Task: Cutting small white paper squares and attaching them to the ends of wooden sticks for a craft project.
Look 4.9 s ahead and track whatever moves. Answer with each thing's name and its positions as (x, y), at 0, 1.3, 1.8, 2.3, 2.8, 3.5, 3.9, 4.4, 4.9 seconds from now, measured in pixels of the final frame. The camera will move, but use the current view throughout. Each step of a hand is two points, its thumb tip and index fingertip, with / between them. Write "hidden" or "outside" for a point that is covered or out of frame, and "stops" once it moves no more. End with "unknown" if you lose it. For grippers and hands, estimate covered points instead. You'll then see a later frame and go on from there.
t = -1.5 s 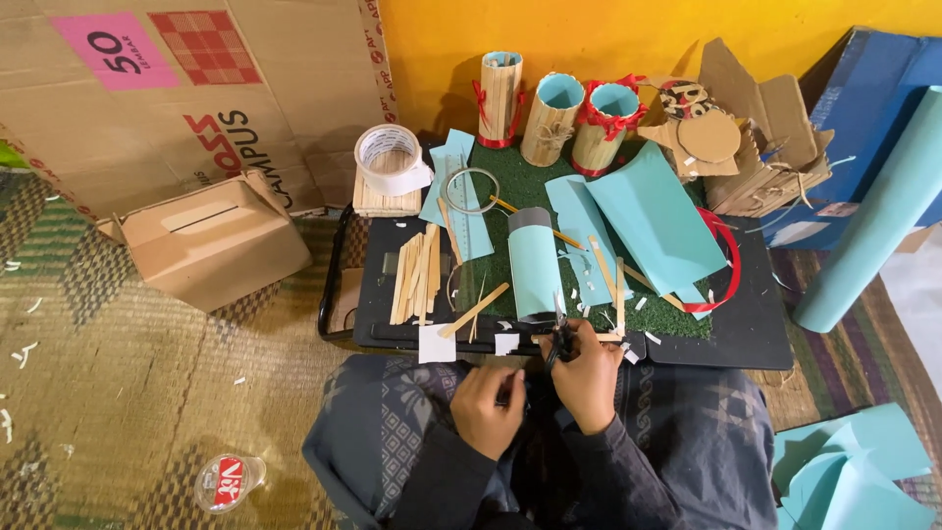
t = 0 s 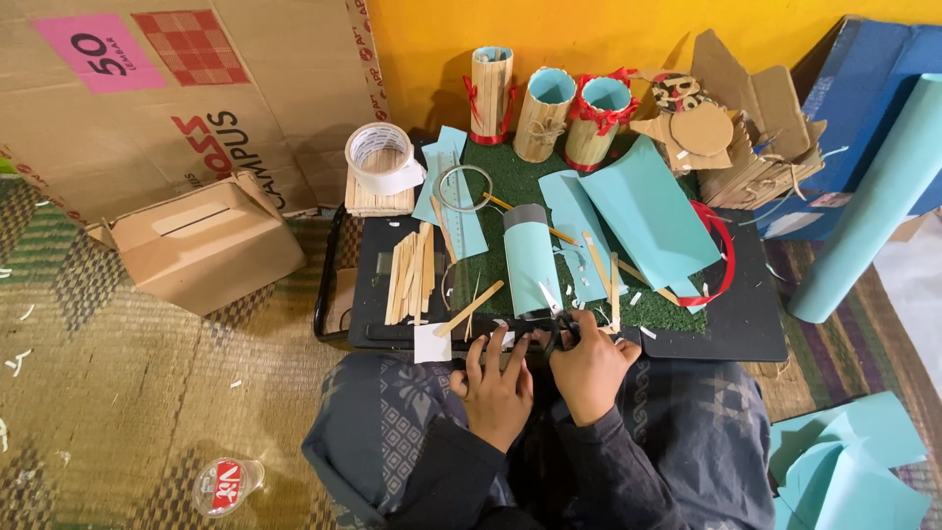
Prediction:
black-handled scissors: (561, 319) (552, 356) (544, 352) (549, 348) (549, 349) (549, 353) (565, 356) (548, 392) (509, 411)
left hand: (519, 364)/(523, 334) (497, 359)/(505, 360) (498, 358)/(506, 360) (498, 357)/(505, 359) (499, 359)/(504, 358) (498, 359)/(503, 359) (498, 360)/(506, 359) (492, 366)/(503, 371) (491, 365)/(496, 365)
right hand: (565, 335)/(574, 320) (549, 382)/(561, 376) (544, 383)/(572, 369) (547, 375)/(553, 363) (545, 376)/(550, 365) (540, 381)/(549, 365) (560, 386)/(577, 380) (526, 414)/(531, 394) (490, 440)/(491, 433)

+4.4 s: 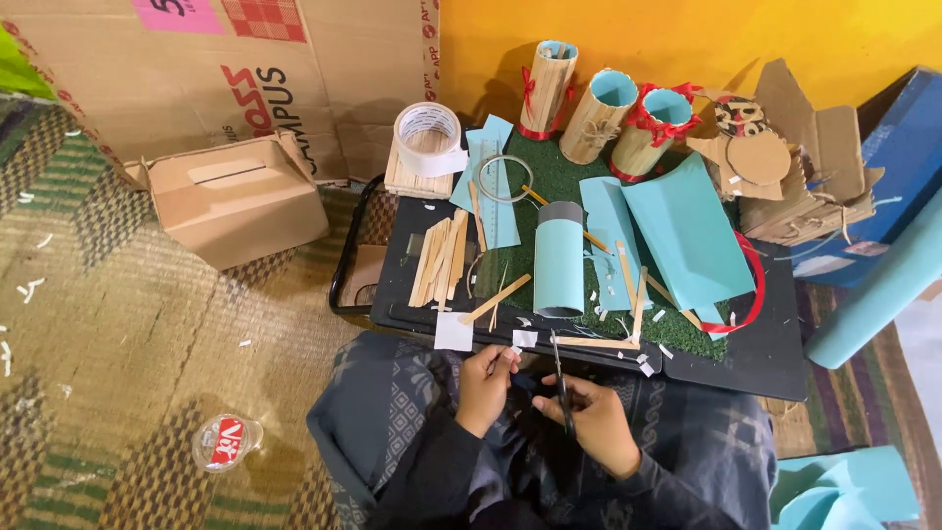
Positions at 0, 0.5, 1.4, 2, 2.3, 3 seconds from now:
black-handled scissors: (562, 389) (520, 402) stops
right hand: (538, 407)/(544, 389) (498, 427)/(499, 421) (495, 414)/(494, 411) (499, 408)/(492, 417) (495, 412)/(497, 426) (504, 410)/(492, 412)

